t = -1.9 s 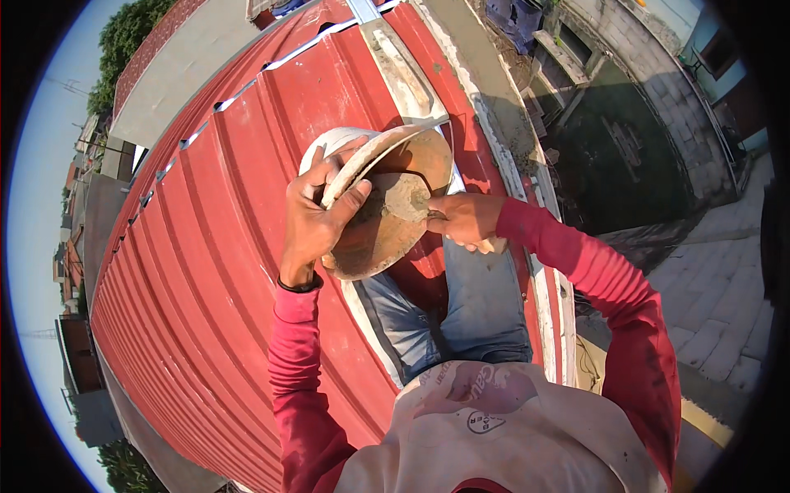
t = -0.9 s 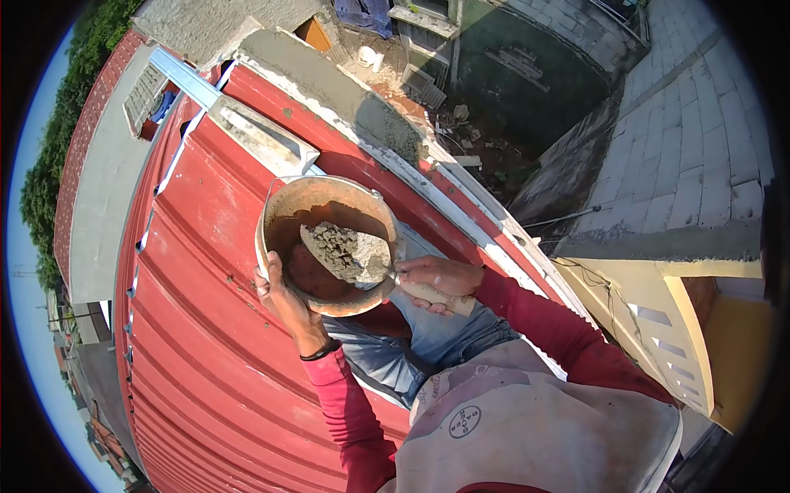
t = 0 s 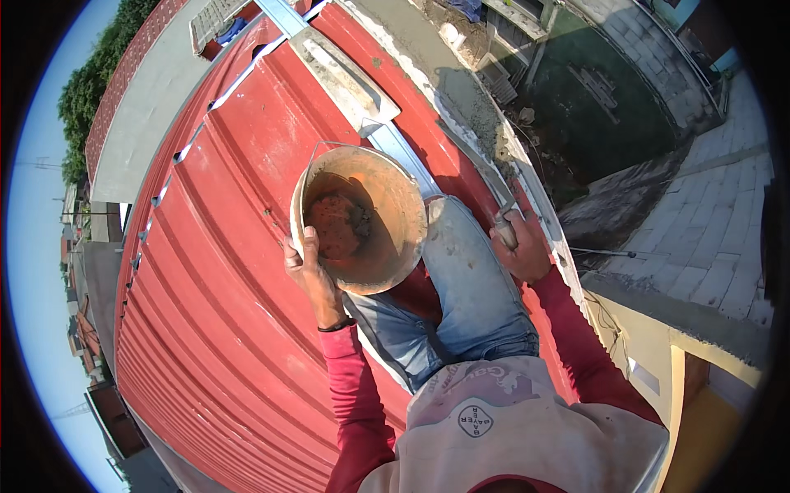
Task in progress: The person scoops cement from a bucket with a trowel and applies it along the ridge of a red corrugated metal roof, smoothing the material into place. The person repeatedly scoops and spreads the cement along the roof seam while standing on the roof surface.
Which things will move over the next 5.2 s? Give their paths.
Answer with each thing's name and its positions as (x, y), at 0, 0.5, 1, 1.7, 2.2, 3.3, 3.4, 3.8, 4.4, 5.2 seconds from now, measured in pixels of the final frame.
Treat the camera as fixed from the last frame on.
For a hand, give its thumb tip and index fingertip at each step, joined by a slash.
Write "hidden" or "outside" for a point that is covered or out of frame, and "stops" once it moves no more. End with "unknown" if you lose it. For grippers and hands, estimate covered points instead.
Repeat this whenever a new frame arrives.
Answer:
white cement bucket: (359, 219) (375, 205) (391, 215) (309, 254) (303, 260) (295, 273) (304, 265) (329, 233) (316, 257) (280, 299)
pointed trowel with wooden handle: (496, 200) (429, 252) (429, 269) (517, 193) (503, 159) (409, 103) (444, 103) (503, 185) (370, 229) (379, 257)
left hand: (308, 229)/(310, 241) (411, 241)/(406, 245) (350, 202)/(352, 225) (259, 282)/(265, 265) (259, 295)/(261, 279) (256, 308)/(259, 292) (260, 304)/(263, 288) (286, 270)/(289, 260) (281, 283)/(294, 292) (302, 278)/(299, 264)
right hand: (491, 232)/(500, 216) (427, 284)/(427, 257) (454, 279)/(445, 291) (512, 216)/(521, 205) (503, 190)/(512, 191) (405, 117)/(414, 125) (431, 119)/(439, 128) (502, 196)/(499, 210) (388, 247)/(386, 228) (375, 265)/(368, 254)

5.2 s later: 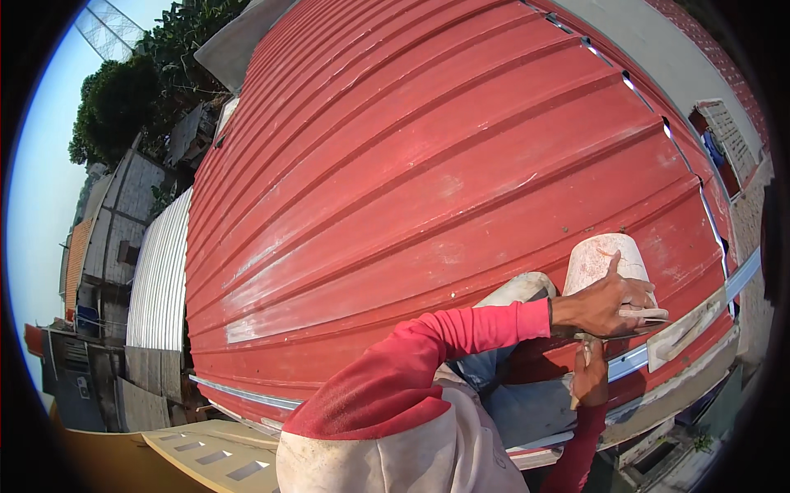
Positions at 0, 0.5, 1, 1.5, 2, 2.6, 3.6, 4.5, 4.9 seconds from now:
white cement bucket: (611, 281) (621, 314) (604, 303) (594, 249) (591, 247) stops
pointed trowel with wooden handle: (585, 352) (613, 434) (596, 324) (606, 293) stops
long rectangular plastering float: (686, 330) (686, 330) (686, 330) (691, 320) (649, 402) (702, 365) (657, 398) (604, 425) (636, 414)
left hand: (632, 326)/(638, 322) (612, 266)/(612, 275) (596, 253)/(603, 260) (583, 204)/(587, 210) (581, 206)/(584, 210) (577, 210)/(578, 212) (574, 208)/(575, 208) unknown
right hand: (580, 347)/(587, 339) (591, 440)/(592, 434) (601, 345)/(605, 346) (677, 331)/(686, 337) (632, 416)/(640, 422) (694, 375)/(698, 380) (638, 411)/(649, 416) (578, 437)/(591, 442) (610, 428)/(622, 433)

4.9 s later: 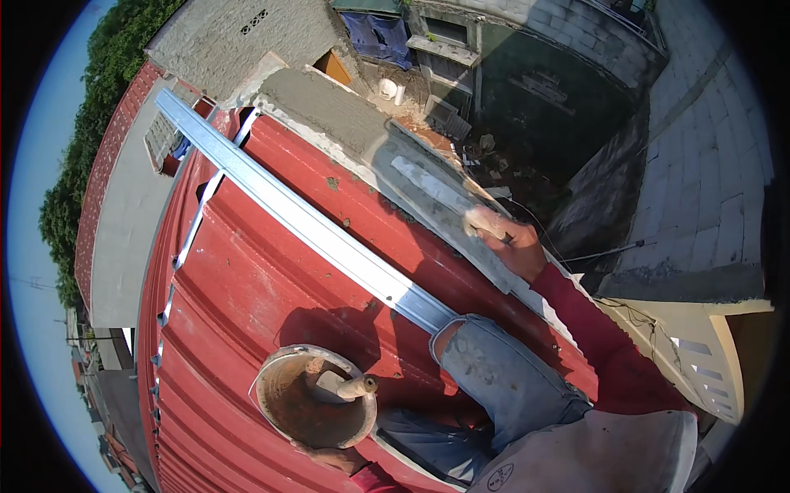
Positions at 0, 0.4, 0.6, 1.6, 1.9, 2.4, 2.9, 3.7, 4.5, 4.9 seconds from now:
long rectangular plastering float: (447, 203) (329, 118) (386, 151) (326, 122) (319, 119) (507, 252) (327, 123) (529, 275) (336, 124) (455, 196)
right hand: (483, 237)/(481, 207) (345, 116)/(350, 101) (394, 151)/(391, 128) (339, 123)/(335, 103) (336, 117)/(331, 98) (536, 281)/(536, 254) (334, 130)/(336, 113) (543, 307)/(544, 284) (340, 133)/(348, 125) (468, 221)/(465, 195)

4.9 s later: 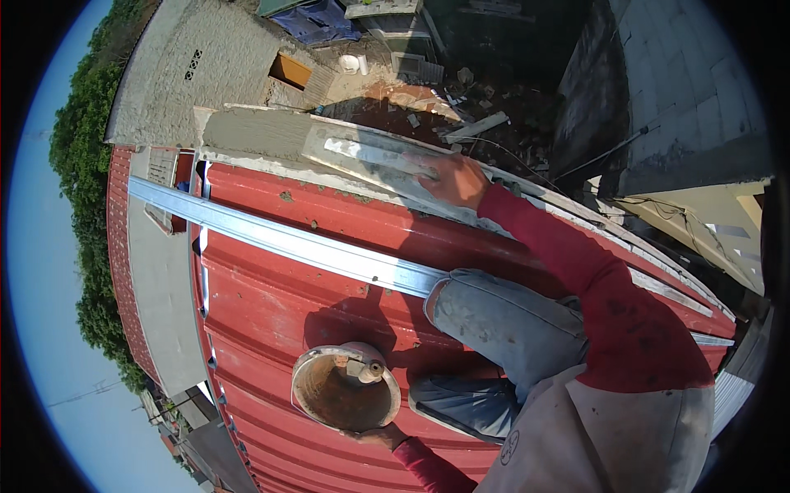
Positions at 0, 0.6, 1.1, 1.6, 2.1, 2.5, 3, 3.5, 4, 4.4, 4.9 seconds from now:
white cement bucket: hidden hidden hidden hidden (344, 383) (355, 380) (358, 384) (354, 384) (354, 383) (363, 386) (356, 383)
long rectangular plastering float: (389, 166) (523, 240) (453, 243) (456, 244) (482, 239) (319, 163) (267, 146) (418, 185) (415, 196) (258, 139) (357, 171)
right hand: (421, 181)/(409, 156) (562, 272)/(565, 246) (472, 280)/(471, 251) (469, 280)/(468, 253) (526, 265)/(526, 238) (353, 176)/(344, 149) (277, 149)/(276, 134) (458, 204)/(447, 178) (473, 219)/(463, 190) (261, 136)/(257, 119) (391, 169)/(374, 146)

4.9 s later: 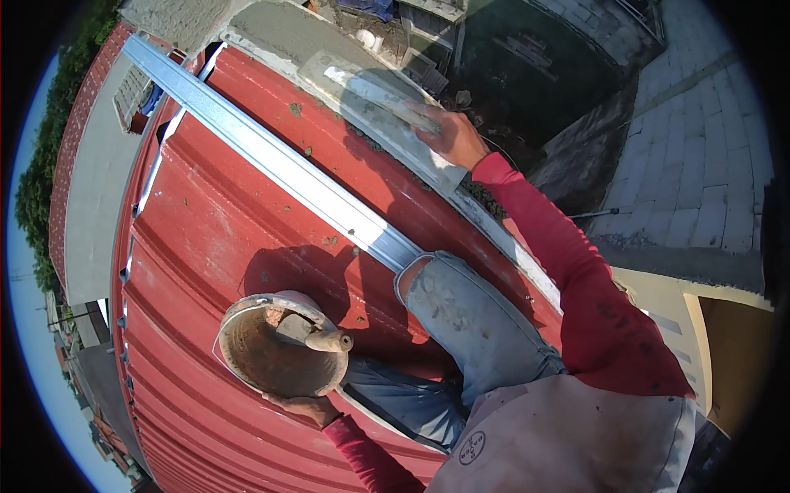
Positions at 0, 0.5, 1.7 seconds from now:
white cement bucket: (283, 346) (281, 346) (339, 336)
pointed trowel with wooden handle: (312, 335) (312, 335) (343, 341)
long rectangular plastering float: (383, 117) (459, 192) (263, 405)
left hand: (264, 397)/(263, 375) (265, 403)/(265, 383) (293, 393)/(277, 399)
right hand: (417, 131)/(411, 102) (516, 255)/(519, 223) (374, 354)/(375, 340)

